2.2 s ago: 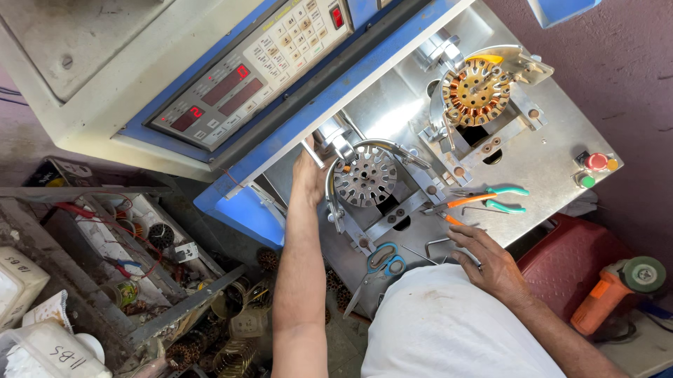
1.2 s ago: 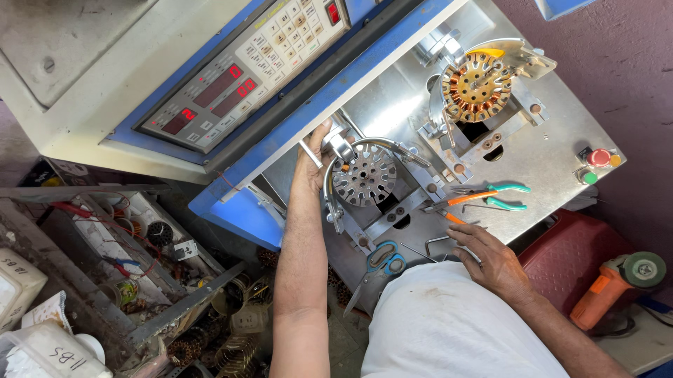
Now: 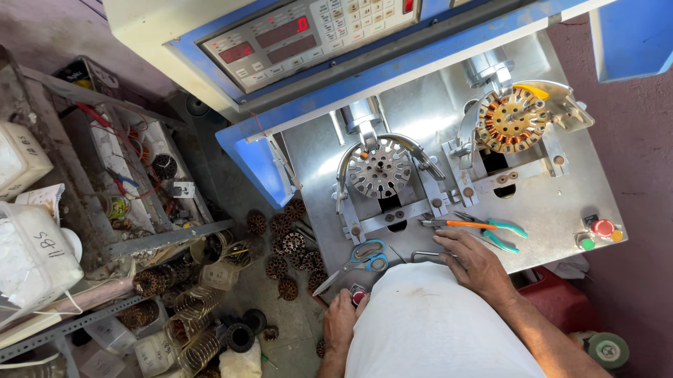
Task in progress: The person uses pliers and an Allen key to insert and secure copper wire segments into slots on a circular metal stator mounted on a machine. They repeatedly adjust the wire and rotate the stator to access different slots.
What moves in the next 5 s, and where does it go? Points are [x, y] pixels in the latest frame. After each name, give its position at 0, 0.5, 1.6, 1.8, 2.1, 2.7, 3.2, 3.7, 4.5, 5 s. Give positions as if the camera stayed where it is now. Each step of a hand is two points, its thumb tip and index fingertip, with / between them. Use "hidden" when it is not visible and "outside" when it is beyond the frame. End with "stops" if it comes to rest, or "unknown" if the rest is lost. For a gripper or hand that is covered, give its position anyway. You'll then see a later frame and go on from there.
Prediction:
left hand: [368, 298]/[349, 300] [357, 297]/[354, 289] stops
right hand: [439, 257]/[435, 237] [443, 254]/[437, 234] [442, 253]/[436, 233] [443, 252]/[437, 233] [444, 254]/[440, 233] [457, 260]/[453, 240] [483, 282]/[477, 265] [525, 333]/[524, 326] [522, 341]/[521, 334] [512, 338]/[513, 330]

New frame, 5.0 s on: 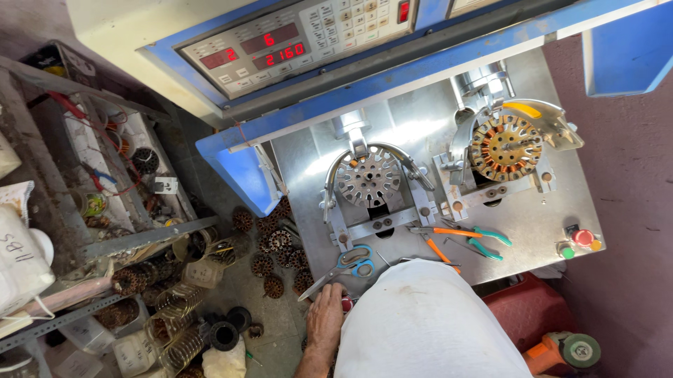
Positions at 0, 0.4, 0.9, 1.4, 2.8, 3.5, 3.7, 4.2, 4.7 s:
left hand: [345, 308]/[342, 293] [345, 305]/[341, 293] [353, 309]/[338, 294] [362, 311]/[339, 295] [380, 305]/[357, 287] [467, 248]/[461, 236] [506, 196]/[483, 176] [488, 136]/[477, 132] [484, 138]/[474, 136]
right hand: [495, 346]/[495, 338] [522, 358]/[521, 348] [558, 259]/[564, 254] [557, 248]/[566, 240] [567, 248]/[584, 244] [540, 125]/[542, 119] [494, 100]/[490, 94] [475, 112]/[477, 104] [484, 116]/[485, 111]

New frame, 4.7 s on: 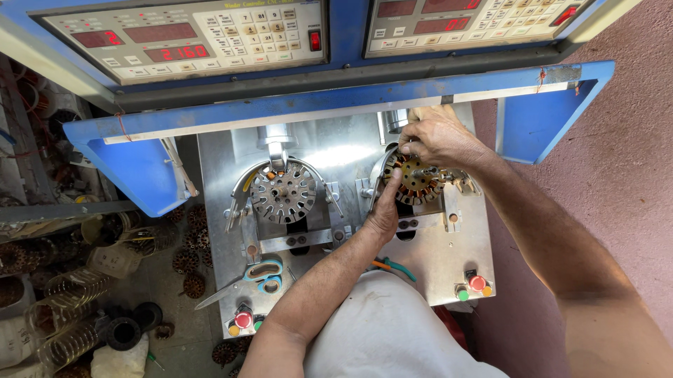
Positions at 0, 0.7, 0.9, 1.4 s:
left hand: [397, 175]/[400, 169] [400, 188]/[394, 178] [394, 227]/[396, 211] [330, 279]/[339, 264]
right hand: [401, 154]/[405, 149] [420, 149]/[420, 143] [477, 184]/[477, 181] [467, 293]/[467, 273]

